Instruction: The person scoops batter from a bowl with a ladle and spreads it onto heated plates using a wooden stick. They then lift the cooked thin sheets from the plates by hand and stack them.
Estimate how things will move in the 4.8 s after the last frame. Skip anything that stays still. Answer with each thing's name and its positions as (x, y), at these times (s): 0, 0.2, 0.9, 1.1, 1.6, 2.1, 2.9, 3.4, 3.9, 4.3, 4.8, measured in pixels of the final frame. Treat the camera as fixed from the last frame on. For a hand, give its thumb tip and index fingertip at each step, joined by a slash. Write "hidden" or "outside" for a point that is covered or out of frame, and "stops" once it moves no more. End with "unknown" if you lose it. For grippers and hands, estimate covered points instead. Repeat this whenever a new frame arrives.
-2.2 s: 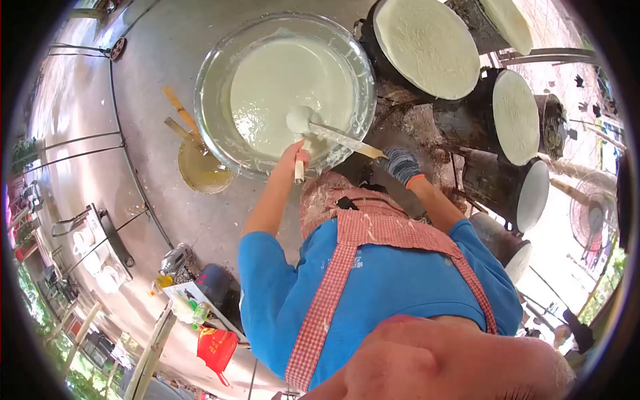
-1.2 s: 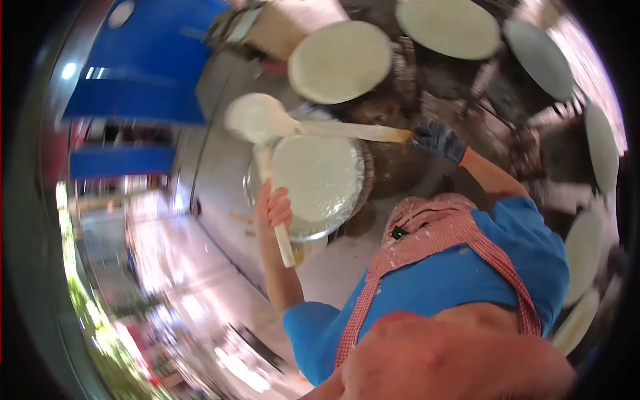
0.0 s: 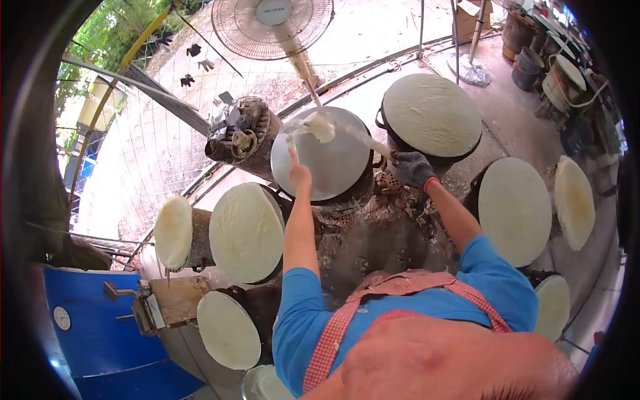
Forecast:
metal ladle with pale handle: (292, 146) (280, 136) (286, 221) (287, 221) (292, 228) (310, 252) (305, 277) (309, 290) (298, 301) (286, 323) (302, 307)
long flat wooden stick: (368, 141) (349, 143) (340, 149) (323, 155) (329, 144) (318, 131) (298, 144) (306, 166) (359, 181) (355, 185) (334, 203)
left hand: (302, 169)/(290, 152) (294, 153)/(280, 135) (294, 248)/(285, 233) (295, 246)/(283, 231) (308, 250)/(290, 237) (327, 272)/(309, 258) (327, 288)/(307, 282) (332, 302)/(312, 297) (310, 319)/(300, 309) (297, 346)/(300, 350) (314, 331)/(314, 335)
right hand: (394, 161)/(392, 157) (369, 159)/(372, 155) (350, 168)/(354, 161) (344, 168)/(346, 163) (361, 149)/(360, 149) (356, 132)/(355, 134) (336, 128)/(334, 130) (340, 131)/(344, 131) (401, 218)/(396, 213) (375, 222)/(375, 215) (361, 213)/(358, 207)

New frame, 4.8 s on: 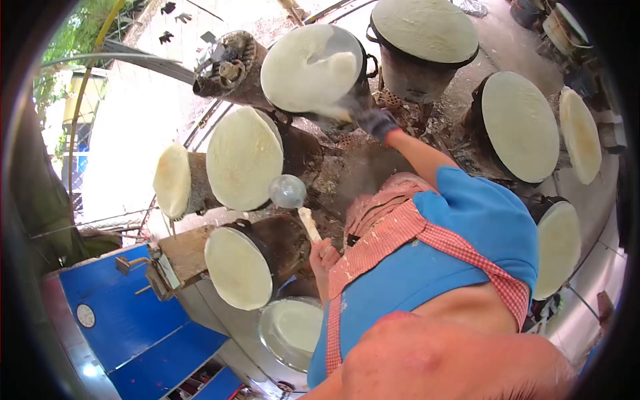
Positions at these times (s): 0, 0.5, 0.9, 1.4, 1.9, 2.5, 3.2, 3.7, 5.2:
metal ladle with pale handle: (306, 217) (324, 191) (321, 191) (298, 196) (286, 139) (303, 152) (325, 295) (326, 333) (254, 307)
long flat wooden stick: (330, 110) (364, 68) (337, 69) (343, 58) (345, 65) (320, 107) (271, 219) (284, 305) (165, 142)
thin round pale sheet: (238, 268) (238, 268) (238, 268) (238, 268) (238, 268) (238, 268) (238, 268) (238, 268) (175, 182)
left hand: (321, 243)/(322, 248) (334, 205)/(333, 217) (331, 213)/(333, 217) (310, 220)/(310, 207) (293, 150)/(293, 158) (306, 160)/(312, 161) (330, 295)/(339, 301) (333, 335)/(329, 332) (262, 312)/(254, 306)
right hand: (360, 118)/(356, 112) (383, 81)/(380, 79) (351, 79)/(357, 81) (376, 76)/(372, 76) (379, 72)/(379, 70) (387, 128)/(378, 117) (304, 198)/(301, 187) (298, 275)/(291, 269) (181, 157)/(187, 153)

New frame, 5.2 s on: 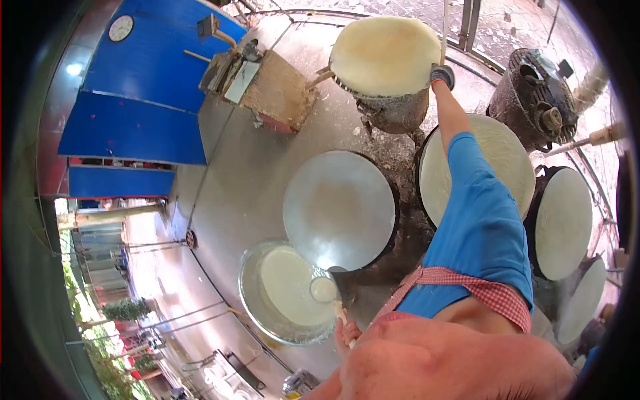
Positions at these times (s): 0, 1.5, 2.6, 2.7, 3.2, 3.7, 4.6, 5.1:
metal ladle with pale handle: (338, 309) outside (309, 285) (308, 255) (292, 214) (298, 279) (310, 317) (325, 326)
long flat wooden stick: (444, 35) (206, 344) (415, 242) (385, 254) (359, 217) (367, 197) (347, 215) (321, 201)
thin round pale sheet: (385, 56) (385, 87) stops
left hand: (339, 320)/(342, 313) outside/(201, 397) (317, 296)/(317, 287) (325, 270)/(314, 255) (311, 237)/(296, 220) (310, 299)/(297, 284) (327, 329)/(322, 322) (342, 334)/(335, 329)
right hand: (434, 65)/(441, 71) (251, 344)/(241, 333) (450, 280)/(455, 268) (429, 282)/(430, 265) (393, 242)/(392, 232) (383, 228)/(384, 222) (380, 223)/(377, 216) (371, 193)/(366, 191)

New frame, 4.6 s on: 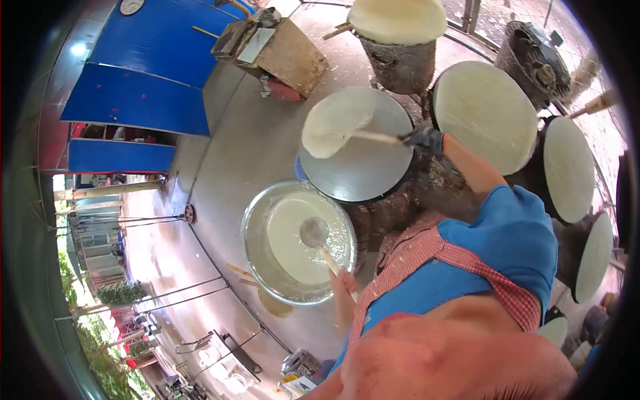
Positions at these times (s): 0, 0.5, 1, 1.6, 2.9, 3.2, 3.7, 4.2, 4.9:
metal ladle with pale handle: (325, 256) (342, 267) (345, 279) (350, 290) (322, 319) (333, 305) (353, 280) (353, 285) (332, 280)
long flat wooden stick: (368, 136) (341, 126) (345, 152) (371, 157) (367, 202) (379, 180) (401, 170) (360, 154) (378, 135)
left hand: (344, 270)/(338, 264) (361, 275)/(353, 272) (362, 287)/(357, 287) (365, 296)/(365, 300) (334, 339)/(328, 323) (343, 323)/(343, 310) (365, 297)/(361, 306) (361, 300)/(358, 305) (335, 285)/(334, 294)
right hand: (401, 142)/(397, 138) (390, 117)/(385, 117) (394, 130)/(391, 130) (405, 117)/(405, 119) (401, 225)/(401, 218) (401, 204)/(400, 197) (428, 191)/(426, 187) (390, 171)/(394, 162) (412, 156)/(409, 150)

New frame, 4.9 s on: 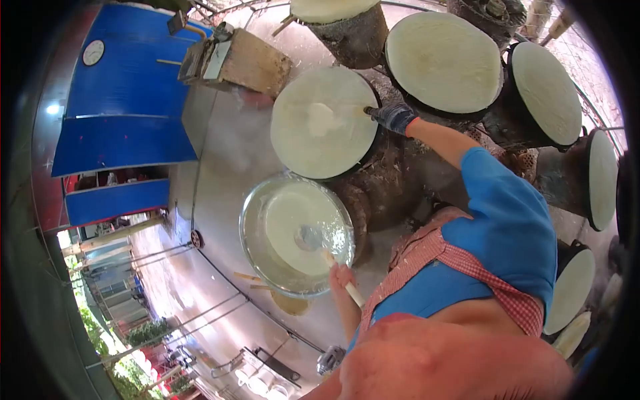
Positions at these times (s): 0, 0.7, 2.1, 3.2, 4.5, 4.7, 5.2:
metal ladle with pale handle: (329, 259) (329, 166) (423, 234) hidden (326, 264) (324, 261) (221, 336)
long flat wooden stick: (338, 105) (359, 145) (440, 119) hidden (314, 234) (319, 236) (240, 262)
thin round pale sheet: (444, 62) (444, 62) (444, 61) hidden outside stops
left hand: (333, 264)/(335, 273) (337, 164)/(340, 164) (422, 245)/(431, 235) unknown
right hand: (377, 116)/(374, 111) (406, 163)/(398, 154) (487, 88)/(486, 83) unknown

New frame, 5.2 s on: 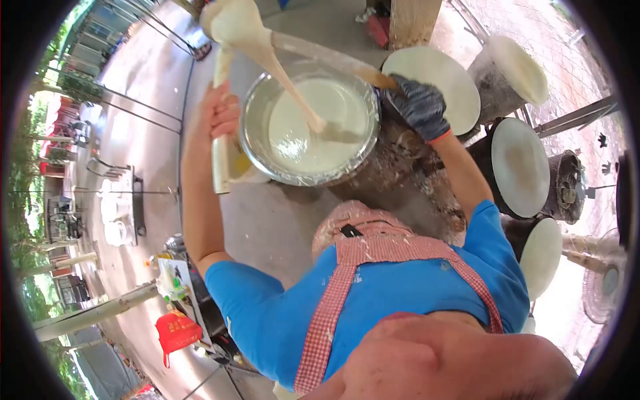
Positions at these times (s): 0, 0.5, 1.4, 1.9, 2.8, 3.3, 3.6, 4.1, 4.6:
metal ladle with pale handle: (222, 75) (234, 108) (534, 173) (538, 150) (479, 145) (476, 157) (452, 173) (436, 181) (425, 191)
long flat wooden stick: (330, 58) (320, 109) (540, 247) (557, 199) (551, 194) (530, 166) (531, 165) (529, 173) (517, 174)
left hand: (225, 85)/(223, 86) (228, 117)/(226, 127) (525, 187)/(526, 178) (524, 158)/(533, 146) (461, 159)/(472, 142) (467, 181)/(467, 158) (449, 196)/(446, 176) (436, 205)/(432, 186) (428, 215)/(422, 198)
right hand: (389, 95)/(395, 77) (363, 138)/(368, 129) (516, 284)/(522, 282) (529, 227)/(532, 224) (529, 209)/(527, 209) (529, 203)/(528, 201) (530, 207)/(530, 200) (539, 203)/(536, 203) (535, 202)/(533, 203)

